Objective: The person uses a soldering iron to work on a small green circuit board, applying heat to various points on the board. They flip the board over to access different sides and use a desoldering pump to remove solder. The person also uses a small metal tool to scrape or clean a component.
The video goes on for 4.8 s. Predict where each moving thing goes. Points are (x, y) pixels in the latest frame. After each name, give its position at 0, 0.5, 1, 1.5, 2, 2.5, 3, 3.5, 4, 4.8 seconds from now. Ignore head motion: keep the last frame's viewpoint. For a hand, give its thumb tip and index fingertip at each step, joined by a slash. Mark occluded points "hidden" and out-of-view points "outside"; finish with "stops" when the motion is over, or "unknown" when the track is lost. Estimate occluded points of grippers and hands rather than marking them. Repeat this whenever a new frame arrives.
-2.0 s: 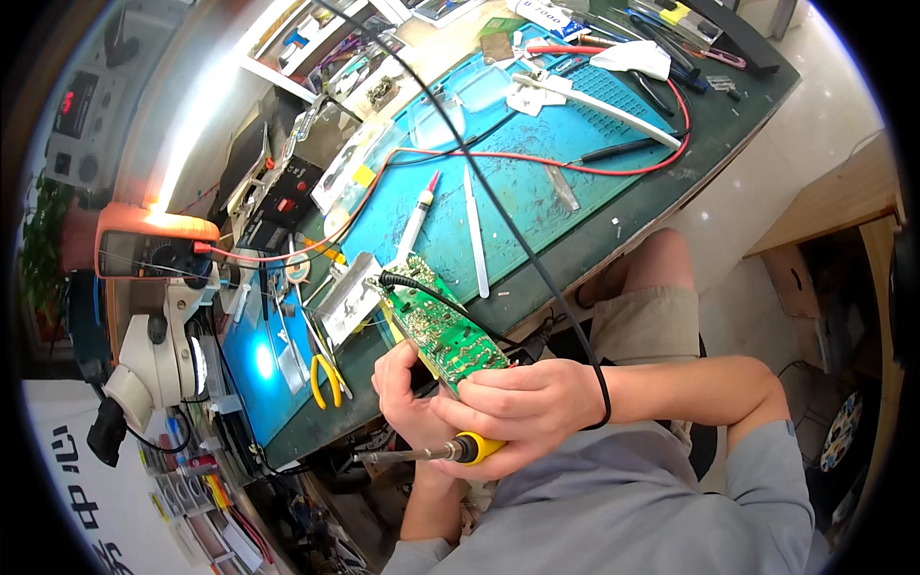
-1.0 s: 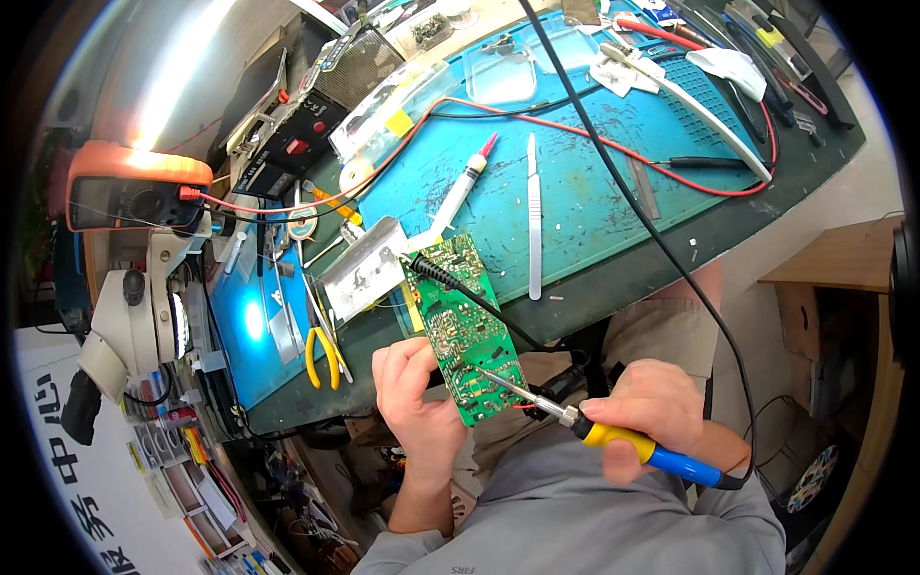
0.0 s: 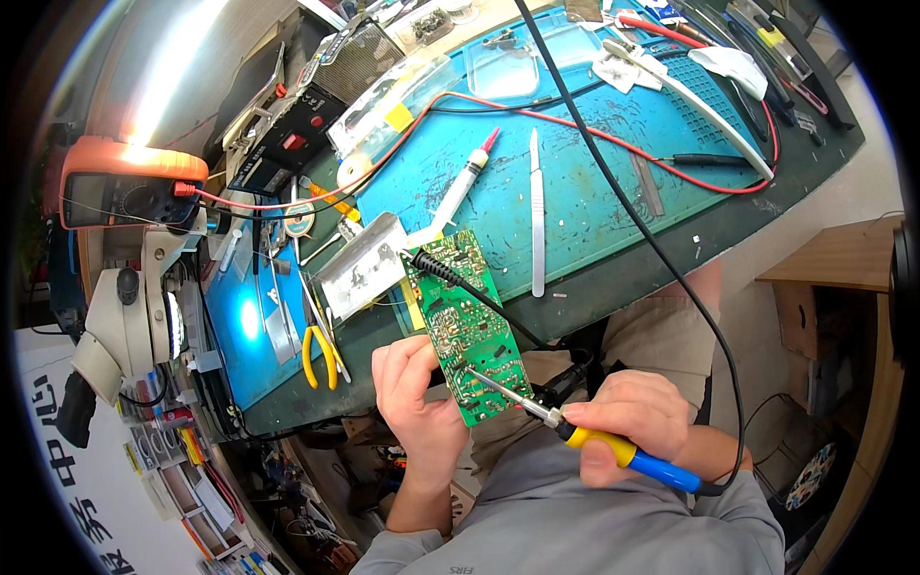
green circuit board with yellow components: (464, 326) (466, 325) (467, 325) (482, 321) (537, 300) (560, 303) (531, 318) (471, 339) (464, 345) (464, 346)
yellow and blue soldering iron: (575, 434) (577, 433) (577, 433) (616, 427) (636, 393) (657, 400) (612, 445) (574, 451) (581, 434) (588, 398)
black cylindrical capacitor: hidden hidden hidden hidden (542, 336) (568, 354) hidden hidden hidden hidden
left hand: (478, 364)/(452, 343) (478, 363)/(452, 338) (477, 363)/(453, 338) (483, 359)/(457, 338) (535, 356)/(517, 328) (565, 373)/(541, 354) (527, 376)/(507, 357) (481, 371)/(447, 358) stops
right hand: (574, 436)/(568, 407) (575, 435)/(569, 405) (576, 436)/(570, 406) (618, 437)/(612, 397) (590, 435)/(631, 391) (613, 401)/(661, 405) (564, 422)/(575, 460) (564, 483)/(565, 428) (578, 443)/(569, 411) (594, 400)/(576, 380)

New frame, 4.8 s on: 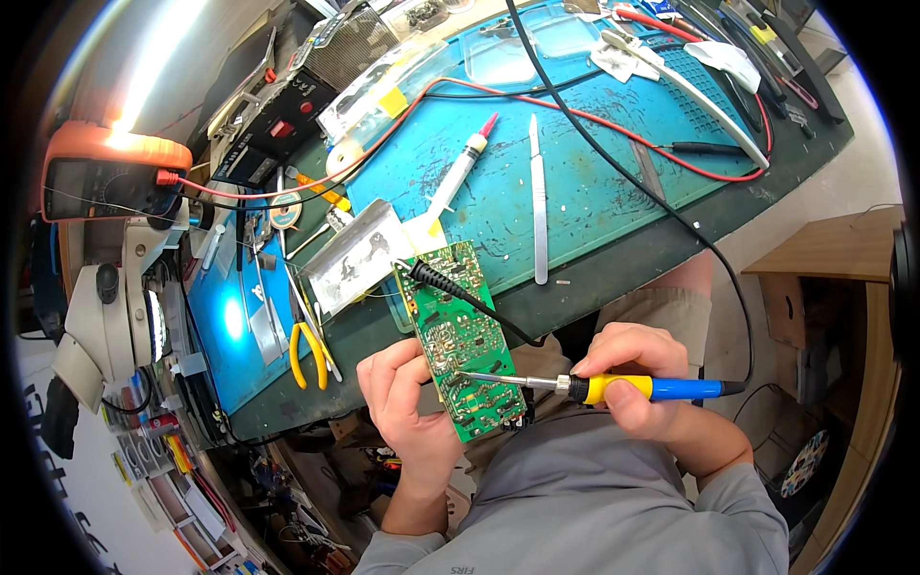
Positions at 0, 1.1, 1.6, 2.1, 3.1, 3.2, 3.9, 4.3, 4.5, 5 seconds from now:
right hand: (601, 389)/(580, 370) (594, 386)/(577, 364) stops

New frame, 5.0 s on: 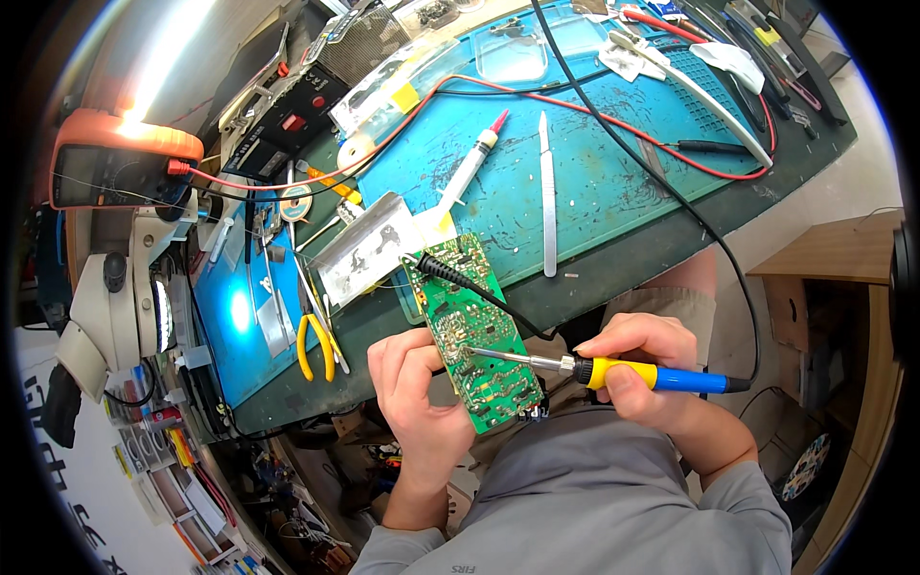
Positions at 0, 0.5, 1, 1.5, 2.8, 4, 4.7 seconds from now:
green circuit board with yellow components: (471, 332) (475, 331) (532, 322) (564, 280) (487, 335) (475, 342) (475, 341)
yellow and blue soldering iron: (598, 372) (614, 372) (643, 387) (703, 345) (603, 428) stops
black cylindrical capacitor: hidden hidden (525, 354) (578, 327) hidden hidden hidden
left hand: (493, 367)/(456, 350) (492, 363)/(460, 352) (525, 359)/(511, 342) (564, 343)/(548, 327) (507, 366)/(466, 363) (502, 371)/(467, 359) (501, 370)/(470, 360)
right hand: (597, 377)/(585, 351) (614, 376)/(596, 347) (556, 420)/(597, 403) (634, 368)/(708, 320) (585, 510)/(573, 444) (598, 451)/(595, 415) (600, 438)/(596, 409)

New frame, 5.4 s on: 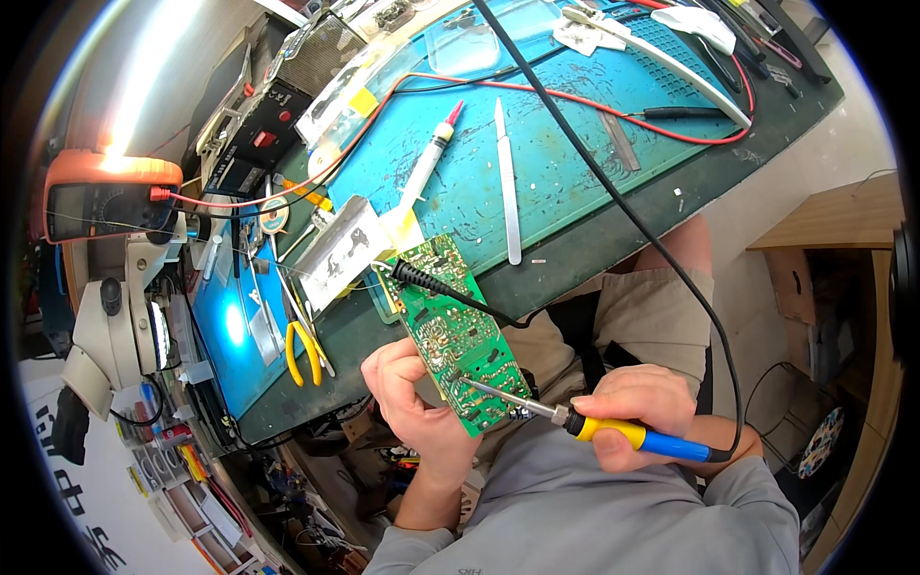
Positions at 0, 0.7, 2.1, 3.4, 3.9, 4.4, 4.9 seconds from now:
yellow and blue soldering iron: (588, 427) (585, 430) (591, 395) (595, 373) (595, 371) (611, 385) (603, 384)
right hand: (581, 433)/(573, 405) (579, 437)/(574, 407) (588, 403)/(575, 375) (594, 382)/(574, 357) (598, 380)/(575, 355) (614, 388)/(593, 366) (608, 389)/(585, 366)

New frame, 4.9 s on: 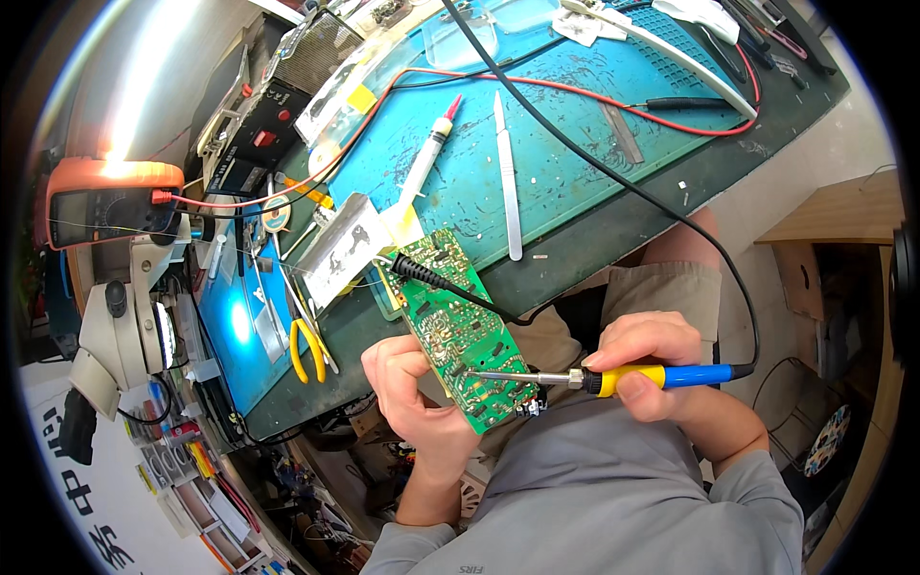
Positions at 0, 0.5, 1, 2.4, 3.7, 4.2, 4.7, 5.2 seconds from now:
green circuit board with yellow components: (460, 331) (459, 332) (489, 318) (490, 260) (484, 253) stops
yellow and blue soldering iron: (607, 382) (608, 396) (551, 414) (557, 320) (569, 337) (579, 330) (629, 299) (674, 233)
black cylindrical capacitor: hidden hidden hidden (433, 358) (410, 365) (418, 363) (411, 320) (446, 328)
left hand: (493, 358)/(451, 353) (496, 358)/(452, 351) (488, 348)/(461, 338) (463, 366)/(416, 355) (386, 387)/(429, 330) (414, 383)/(424, 338) (433, 324)/(395, 314) (441, 338)/(422, 312)
right hand: (611, 387)/(588, 363) (611, 407)/(596, 381) (527, 413)/(496, 436) (523, 330)/(509, 325) (520, 382)/(514, 355) (527, 368)/(524, 345) (580, 322)/(614, 296) (621, 258)/(674, 231)

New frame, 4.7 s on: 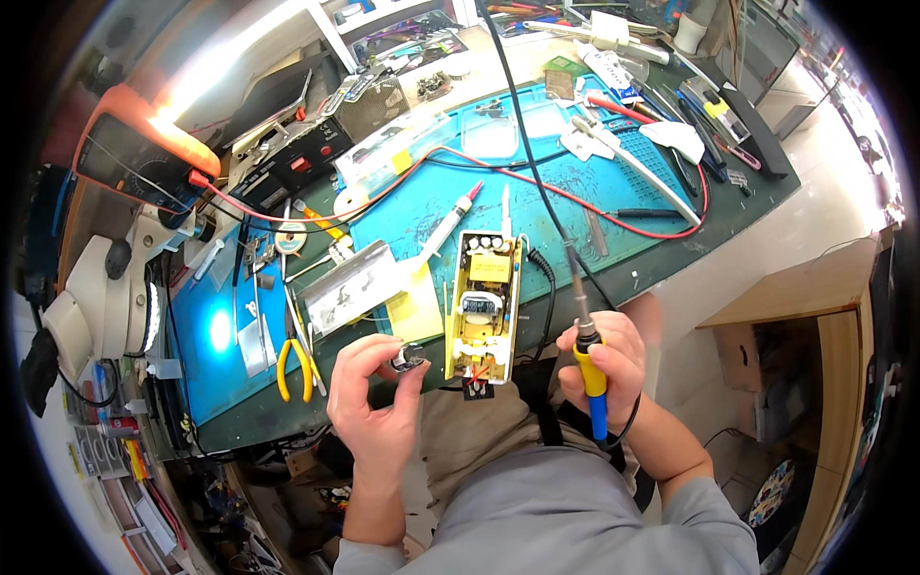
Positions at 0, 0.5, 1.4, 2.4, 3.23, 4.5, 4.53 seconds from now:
yellow and blue soldering iron: (589, 352) (627, 306) (614, 309) hidden hidden hidden hidden
black cylindrical capacitor: (408, 356) (436, 367) (426, 359) (395, 344) (415, 349) (419, 351) (423, 351)
left hand: (424, 363)/(398, 349) (426, 377)/(421, 350) (424, 364)/(416, 340) (422, 351)/(397, 331) (423, 358)/(399, 337) stops
right hand: (549, 370)/(580, 348) (585, 324)/(627, 304) (576, 325)/(621, 300) unknown

